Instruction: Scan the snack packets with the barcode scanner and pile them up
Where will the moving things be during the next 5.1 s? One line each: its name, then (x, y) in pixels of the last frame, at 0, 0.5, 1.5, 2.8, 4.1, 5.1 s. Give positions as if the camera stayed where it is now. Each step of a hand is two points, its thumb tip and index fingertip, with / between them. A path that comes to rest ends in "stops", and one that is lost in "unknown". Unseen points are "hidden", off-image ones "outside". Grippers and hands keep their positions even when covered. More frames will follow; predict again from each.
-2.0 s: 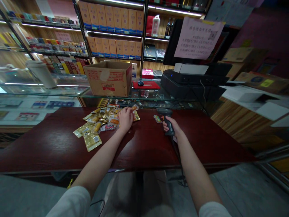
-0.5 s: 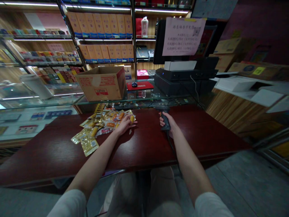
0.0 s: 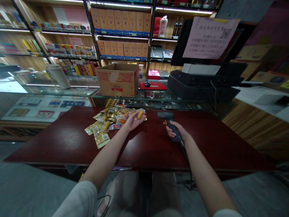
black barcode scanner: (170, 123) (170, 122) (170, 123) (113, 116) (120, 119) (134, 126)
small orange snack packet: hidden hidden hidden (137, 116) (150, 116) (151, 118)
small yellow snack packet: (140, 115) (146, 116) hidden hidden (130, 125) (130, 125)
left hand: (139, 112)/(143, 111) (144, 120)/(148, 115) (129, 113)/(128, 107) (112, 112)/(118, 113) (121, 114)/(125, 122) (136, 120)/(138, 129)
right hand: (169, 122)/(164, 124) (169, 121)/(165, 123) (169, 121)/(165, 122) (134, 119)/(137, 110) (153, 113)/(152, 112) (147, 122)/(146, 116)

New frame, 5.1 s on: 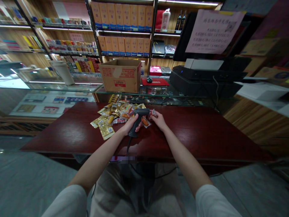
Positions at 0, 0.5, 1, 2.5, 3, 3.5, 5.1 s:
black barcode scanner: (137, 119) (117, 110) (126, 110) (135, 115) (121, 110) hidden hidden
small orange snack packet: (154, 113) (167, 114) (179, 116) stops
small orange snack packet: (145, 122) (145, 122) (149, 118) (166, 110) (172, 117) stops
left hand: (139, 113)/(141, 122) (119, 101)/(120, 108) (127, 101)/(131, 110) (135, 107)/(138, 118) (120, 101)/(127, 109) unknown
right hand: (150, 116)/(149, 111) (174, 116)/(178, 112) (149, 120)/(146, 116) (165, 112)/(163, 108) (147, 114)/(148, 109) (148, 114)/(147, 112) (165, 112)/(166, 112)

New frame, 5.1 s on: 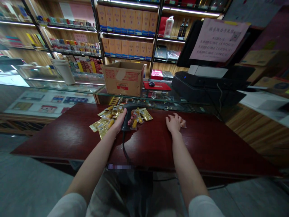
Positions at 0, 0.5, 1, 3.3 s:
black barcode scanner: hidden (125, 115) (130, 117) (132, 117)
gold foil snack packet: (146, 114) (143, 114) (152, 115) (173, 117)
right hand: (167, 118)/(168, 118) (147, 118)/(153, 117) (157, 119)/(160, 118) (156, 118)/(160, 114)

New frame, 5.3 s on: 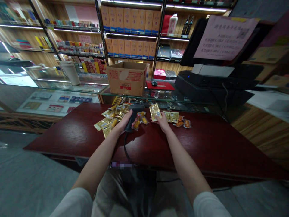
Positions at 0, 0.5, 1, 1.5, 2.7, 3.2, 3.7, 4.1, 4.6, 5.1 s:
black barcode scanner: (133, 116) (139, 118) (123, 112) (130, 115) (135, 117) (127, 115) (127, 114) (127, 114) (135, 117) (134, 116)
gold foil snack packet: (155, 112) (165, 113) (175, 115) (168, 121) stops
small yellow snack packet: (144, 120) (144, 120) (144, 120) (143, 120) (155, 112) (163, 114) (163, 114) (163, 114) (163, 114) hidden
small yellow snack packet: hidden hidden hidden hidden hidden (143, 113) (143, 112) (151, 112) (152, 112) (158, 112)
left hand: (133, 109)/(137, 118) (139, 112)/(142, 120) (121, 104)/(128, 112) (131, 108)/(133, 115) (135, 110)/(137, 121) (127, 106)/(131, 114) unknown

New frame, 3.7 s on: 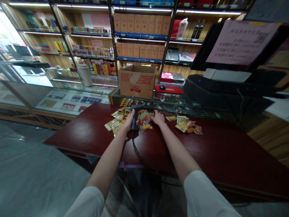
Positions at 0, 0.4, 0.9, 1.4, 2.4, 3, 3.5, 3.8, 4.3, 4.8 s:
black barcode scanner: (137, 117) (137, 116) (145, 119) (144, 119) (132, 115) (137, 116) (143, 118) stops
small yellow snack packet: (152, 115) (160, 116) (162, 116) (167, 115) (180, 118) (180, 118) hidden hidden hidden hidden
gold foil snack packet: hidden hidden hidden hidden (150, 117) (158, 115) (164, 113) (164, 112) (168, 117) (162, 115)
right hand: (150, 117)/(154, 112) (159, 113)/(159, 111) (163, 114)/(159, 115) (165, 116)/(164, 113) (147, 118)/(152, 116) (161, 112)/(163, 112) (169, 113)/(172, 112) (168, 112)/(170, 112) (169, 115)/(171, 114) (163, 116)/(165, 117)

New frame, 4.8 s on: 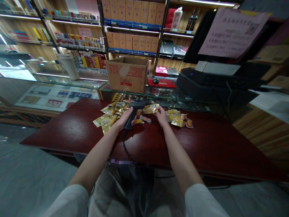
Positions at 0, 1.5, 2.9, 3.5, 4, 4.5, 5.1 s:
black barcode scanner: (133, 114) (124, 109) (135, 115) (123, 109) (121, 110) (124, 111) (128, 113)
gold foil snack packet: (151, 108) (172, 110) stops
small red-orange snack packet: (146, 119) (145, 119) (149, 112) (163, 112) (165, 115) stops
small yellow snack packet: (139, 121) (139, 121) (139, 121) (139, 121) (139, 121) (138, 122) (147, 110)
left hand: (134, 106)/(136, 116) (124, 100)/(127, 111) (137, 109)/(138, 119) (122, 100)/(128, 108) (120, 102)/(125, 110) unknown
right hand: (155, 111)/(157, 111) (148, 119)/(149, 115) (145, 114)/(147, 113) (162, 114)/(162, 110) (151, 115)/(149, 112) (139, 125)/(137, 120) (148, 111)/(147, 111)

